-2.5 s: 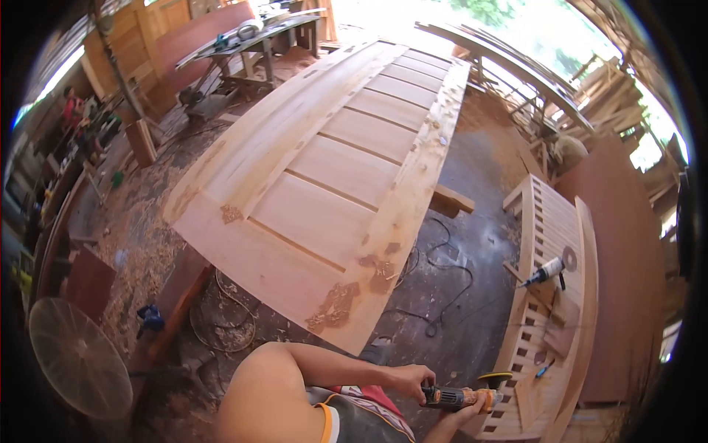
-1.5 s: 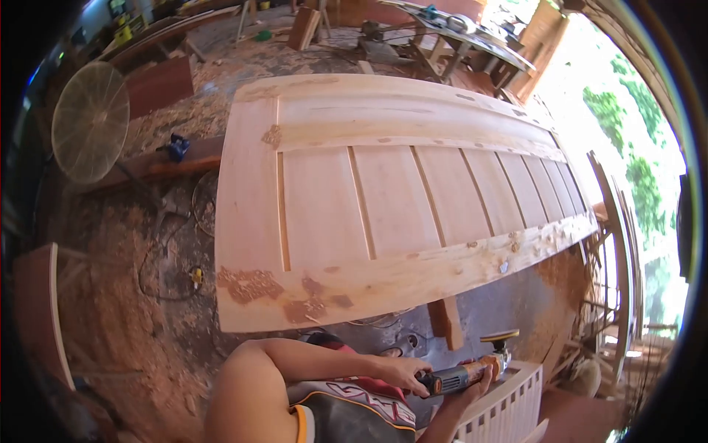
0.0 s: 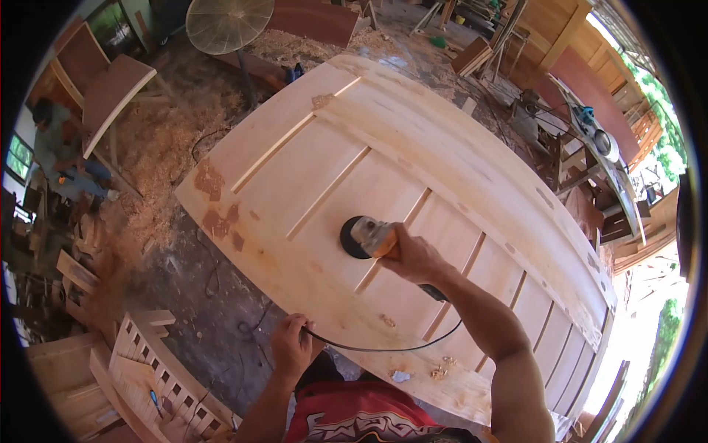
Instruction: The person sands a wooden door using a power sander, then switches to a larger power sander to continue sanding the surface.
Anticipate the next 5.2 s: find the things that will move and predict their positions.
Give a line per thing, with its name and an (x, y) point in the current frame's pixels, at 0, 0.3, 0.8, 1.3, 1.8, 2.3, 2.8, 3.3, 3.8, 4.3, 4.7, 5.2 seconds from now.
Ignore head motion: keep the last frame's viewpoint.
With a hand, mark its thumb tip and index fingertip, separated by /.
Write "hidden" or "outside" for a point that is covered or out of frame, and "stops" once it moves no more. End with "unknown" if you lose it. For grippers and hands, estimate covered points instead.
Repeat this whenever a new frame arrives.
small orange and black power sander: (387, 244) (390, 185) (403, 169) (405, 170) (410, 190) (395, 169) (404, 226) (357, 260) (321, 231) (397, 268) (297, 206) (335, 227)
left hand: (312, 324)/(306, 323) (314, 287)/(308, 285) (325, 284)/(317, 284) (325, 289)/(316, 289) (319, 301)/(305, 302) (314, 292)/(302, 295) (327, 313)/(312, 314) (322, 313)/(307, 312) (317, 306)/(303, 308) (340, 335)/(325, 333) (285, 284)/(281, 283) (284, 281)/(277, 282)
right hand: (382, 262)/(393, 231) (385, 198)/(399, 179) (396, 181)/(409, 162) (399, 180)/(411, 162) (402, 201)/(415, 179) (387, 184)/(400, 163) (395, 240)/(407, 208) (351, 276)/(361, 238) (318, 245)/(324, 210) (385, 281)/(402, 243) (295, 222)/(301, 191) (330, 240)/(338, 206)

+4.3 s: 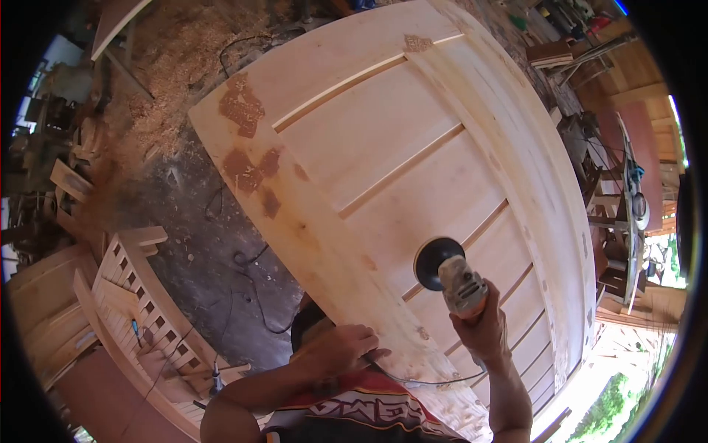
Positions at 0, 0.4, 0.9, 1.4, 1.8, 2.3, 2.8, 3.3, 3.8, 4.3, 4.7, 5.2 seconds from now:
small orange and black power sander: (470, 305) (379, 191) (421, 236) (401, 185) (389, 205) (431, 170) (455, 115) (487, 153) (541, 334) (486, 393) (442, 408) (284, 375)
left hand: (383, 355)/(367, 350) (333, 285)/(326, 281) (329, 278)/(320, 276) (328, 270)/(322, 273) (329, 268)/(325, 272) (330, 270)/(323, 271) (354, 275)/(348, 275) (366, 309)/(363, 299) (361, 398)/(343, 380) (416, 430)/(439, 425) outside/(387, 439) (291, 402)/(291, 387)
right hand: (452, 313)/(484, 279) (371, 214)/(390, 172) (410, 251)/(433, 209) (393, 205)/(412, 171) (383, 223)/(401, 185) (417, 191)/(439, 164) (446, 123)/(468, 110) (479, 162)/(498, 153) (538, 329)/(545, 323) (493, 393)/(490, 384) (440, 402)/(445, 385) (405, 391)/(427, 373)

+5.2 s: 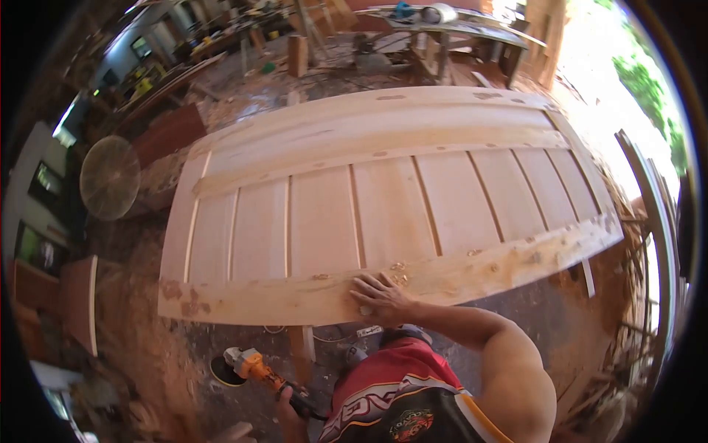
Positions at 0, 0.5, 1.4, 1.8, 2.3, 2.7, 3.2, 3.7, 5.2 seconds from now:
small orange and black power sander: (259, 370) outside outside outside outside outside outside outside outside
left hand: (288, 390)/(286, 383) outside/(358, 442) outside outside outside outside outside outside outside
right hand: (363, 317)/(352, 290) (366, 344)/(347, 323) (313, 393)/(315, 387) (213, 401)/(214, 391) (207, 392)/(202, 394) (228, 437)/(230, 434) (166, 380)/(164, 373) outside (313, 433)/(313, 426)

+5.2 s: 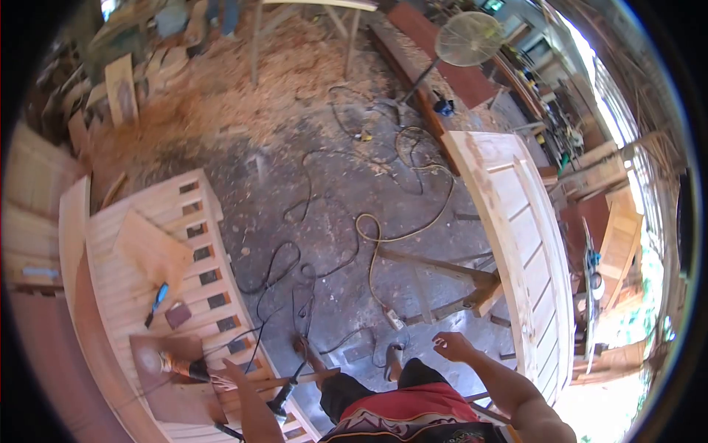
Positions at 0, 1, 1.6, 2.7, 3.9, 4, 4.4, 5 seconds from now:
large grey power sander: (277, 408) (277, 408) (277, 408) (277, 408) (277, 408) (268, 423) (291, 436) outside
left hand: (219, 360)/(206, 367) (401, 322)/(378, 315) (265, 266)/(262, 270) (597, 264)/(570, 263) (221, 417)/(219, 425) (224, 418)/(224, 423) (245, 442)/outside outside
right hand: (435, 347)/(434, 341) (489, 249)/(502, 226) (476, 236)/(498, 217) (617, 141)/(612, 127) (384, 369)/(378, 352) (383, 375)/(379, 358) (399, 412)/(397, 400) (489, 397)/(493, 392)

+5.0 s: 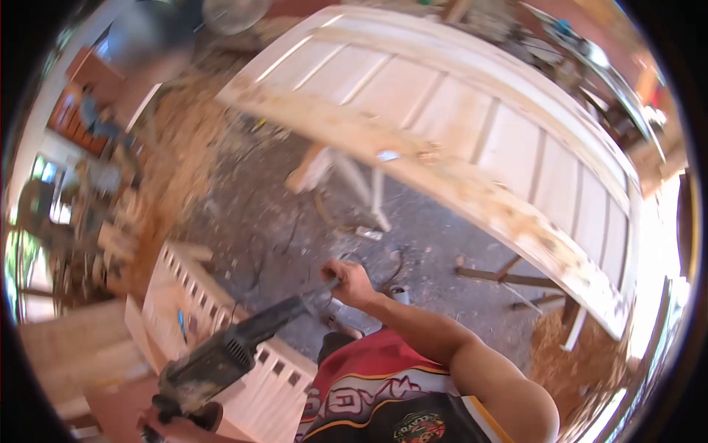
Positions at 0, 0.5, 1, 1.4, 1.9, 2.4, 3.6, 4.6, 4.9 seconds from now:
large grey power sander: (219, 361) (358, 341) (562, 345) (614, 345) (616, 344) (619, 338) (608, 337) (633, 330) (641, 334)
left hand: (143, 410)/(151, 412) (227, 289)/(225, 293) (573, 290)/(567, 294) (604, 310)/(603, 295) (581, 330)/(577, 323) (550, 312)/(550, 305) (587, 311)/(584, 303) (617, 301)/(618, 291) (628, 310)/(630, 302)
right hand: (330, 277)/(328, 268) (595, 369)/(601, 365) (524, 387)/(515, 368) (575, 395)/(578, 387) (574, 396)/(578, 389) (576, 395)/(579, 389) (596, 388)/(589, 377) (613, 375)/(624, 361) (620, 378)/(627, 370)

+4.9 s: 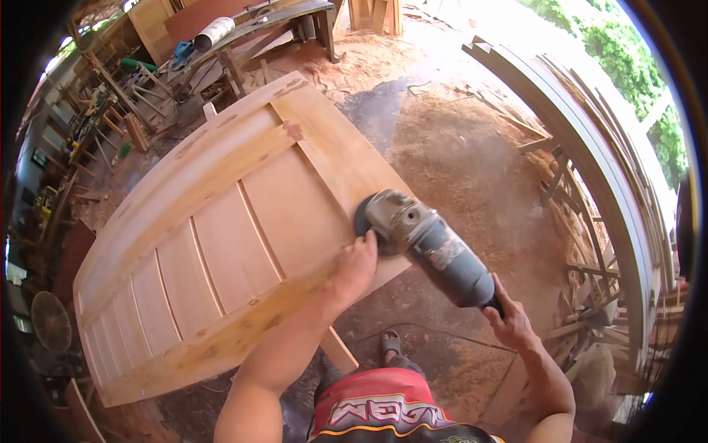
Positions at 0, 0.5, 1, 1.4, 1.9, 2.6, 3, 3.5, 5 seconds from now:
large grey power sander: (434, 244) (421, 266) (463, 238) (380, 302) (403, 286) (452, 308) (342, 369) (416, 325) (386, 217)
left hand: (369, 254)/(366, 235) (353, 272)/(345, 255) (396, 235)/(395, 215) (318, 292)/(314, 267) (344, 263)/(343, 240) (394, 274)/(396, 253) (287, 339)/(285, 322) (361, 286)/(364, 265) (341, 192)/(341, 176)
right hand: (487, 312)/(496, 274) (475, 328)/(483, 288) (504, 307)/(515, 272) (415, 382)/(439, 346) (426, 369)/(452, 337) (457, 385)/(484, 357) (353, 442)/(385, 419) (416, 402)/(448, 377) (397, 291)/(428, 266)

